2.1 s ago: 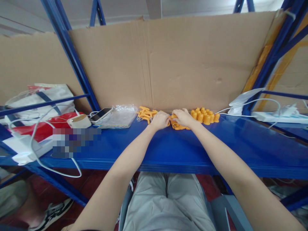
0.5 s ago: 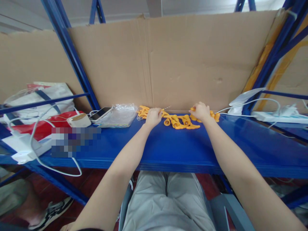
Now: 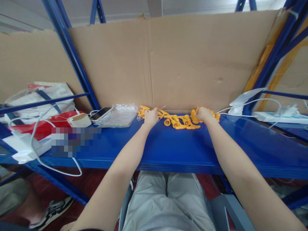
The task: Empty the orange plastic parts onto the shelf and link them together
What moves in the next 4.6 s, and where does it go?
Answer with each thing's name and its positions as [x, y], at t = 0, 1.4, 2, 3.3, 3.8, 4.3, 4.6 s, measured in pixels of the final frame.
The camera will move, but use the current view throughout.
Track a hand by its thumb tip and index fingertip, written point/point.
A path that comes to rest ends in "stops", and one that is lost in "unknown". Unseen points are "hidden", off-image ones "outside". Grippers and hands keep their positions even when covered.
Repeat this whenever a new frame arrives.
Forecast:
orange T-handle corkscrew: hidden hidden [183, 116] [165, 112] [165, 114] stops
orange plastic corkscrew sleeve: hidden hidden [189, 120] [176, 112] stops
left hand: [157, 112]/[158, 111] [158, 117]/[158, 113] [170, 120]/[172, 121] [167, 112]/[170, 111] [168, 115]/[169, 116] stops
right hand: [197, 115]/[196, 114] [187, 118]/[186, 118] [182, 117]/[182, 119] [171, 110]/[175, 109] [175, 114]/[173, 113] [172, 116]/[171, 114] [175, 113]/[172, 112]

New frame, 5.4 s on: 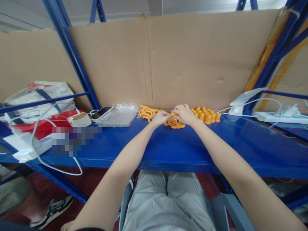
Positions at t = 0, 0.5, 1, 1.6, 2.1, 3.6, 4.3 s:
orange T-handle corkscrew: [165, 116] [161, 112] [159, 108] [154, 109] [154, 109] hidden hidden
orange plastic corkscrew sleeve: [176, 114] [192, 109] [198, 111] [198, 113] [197, 113] hidden hidden
left hand: [171, 116]/[170, 119] [165, 112]/[164, 114] [159, 112]/[161, 109] [157, 116]/[157, 111] [156, 117]/[158, 111] [166, 114]/[170, 106] [168, 112]/[169, 113]
right hand: [173, 115]/[171, 114] [188, 110]/[191, 109] [197, 117]/[198, 113] [196, 117]/[198, 113] [195, 113]/[195, 112] [179, 111]/[178, 109] [174, 114]/[172, 111]

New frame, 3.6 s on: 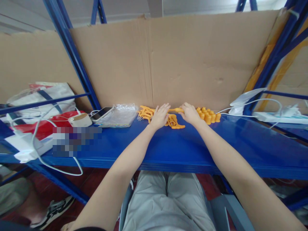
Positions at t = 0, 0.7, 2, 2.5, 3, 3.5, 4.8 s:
left hand: [166, 114]/[170, 107] [168, 113]/[169, 113] [170, 115]/[171, 116] [171, 115]/[171, 116] [169, 116]/[170, 117] [169, 116]/[170, 117] [169, 114]/[170, 114]
right hand: [179, 111]/[178, 109] [174, 114]/[172, 111] [173, 116]/[172, 115] [174, 116]/[173, 114] [175, 115]/[173, 115] [175, 116]/[171, 114] [179, 112]/[176, 111]

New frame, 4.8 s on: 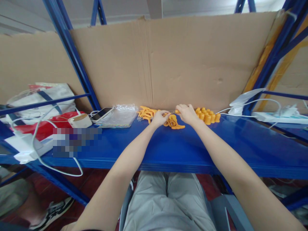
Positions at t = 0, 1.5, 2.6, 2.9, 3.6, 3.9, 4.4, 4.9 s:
orange T-handle corkscrew: [164, 115] [156, 113] hidden hidden hidden hidden hidden hidden
orange plastic corkscrew sleeve: [178, 112] [199, 114] hidden hidden hidden hidden hidden hidden
orange T-handle corkscrew: hidden [179, 127] [184, 129] [183, 122] [166, 112] [166, 115] stops
orange plastic corkscrew sleeve: hidden [174, 119] [178, 120] [180, 108] [177, 109] [177, 114] stops
left hand: [169, 114]/[170, 115] [157, 114]/[159, 113] [160, 119]/[159, 114] [162, 113]/[163, 112] [166, 114]/[169, 112] [168, 115]/[168, 116] [170, 115]/[170, 117] [169, 117]/[169, 120]
right hand: [179, 112]/[176, 112] [198, 116]/[197, 114] [180, 125]/[177, 119] [180, 115]/[179, 108] [172, 110]/[174, 109] [173, 116]/[172, 114] [175, 113]/[173, 113] [172, 116]/[171, 113]

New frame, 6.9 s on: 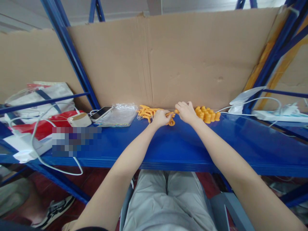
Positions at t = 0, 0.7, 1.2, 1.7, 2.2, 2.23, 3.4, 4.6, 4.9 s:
orange T-handle corkscrew: [167, 115] [155, 110] [154, 105] [153, 109] hidden hidden hidden hidden hidden
orange plastic corkscrew sleeve: [177, 112] [197, 115] [196, 116] [196, 117] hidden hidden hidden hidden hidden
orange plastic corkscrew sleeve: hidden hidden hidden [172, 123] [172, 123] [172, 123] [175, 113] stops
left hand: [171, 114]/[170, 116] [156, 111]/[159, 110] [155, 112]/[157, 107] [157, 116]/[156, 112] [155, 113]/[154, 109] [156, 113]/[154, 108] [166, 114]/[169, 109] [169, 115]/[170, 115] [169, 115]/[170, 116]
right hand: [179, 111]/[175, 110] [196, 118]/[196, 115] unknown

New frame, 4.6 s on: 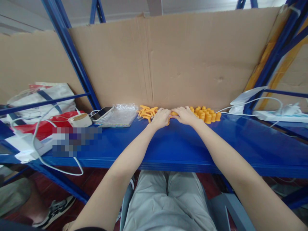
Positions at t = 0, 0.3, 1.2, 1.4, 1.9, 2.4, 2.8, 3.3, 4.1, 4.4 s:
orange T-handle corkscrew: [167, 114] [166, 114] [166, 115] [166, 115] [165, 115] [158, 111] [155, 109] [157, 107] stops
orange plastic corkscrew sleeve: [175, 114] [175, 113] [175, 112] [176, 112] [177, 112] [186, 113] stops
left hand: [169, 115]/[171, 116] [169, 115]/[171, 116] [171, 114]/[171, 115] [170, 115]/[171, 117] [169, 114]/[168, 116] [160, 111]/[162, 111] [158, 110]/[161, 108] [157, 110]/[160, 108] [159, 118]/[159, 112] [161, 118]/[161, 113]
right hand: [172, 115]/[171, 113] [174, 114]/[172, 113] [178, 110]/[174, 110] [177, 112]/[174, 111] [179, 111]/[174, 111] [185, 113]/[185, 113] [189, 114]/[187, 112] [190, 115]/[187, 113] [172, 118]/[170, 113] [167, 123]/[168, 122]

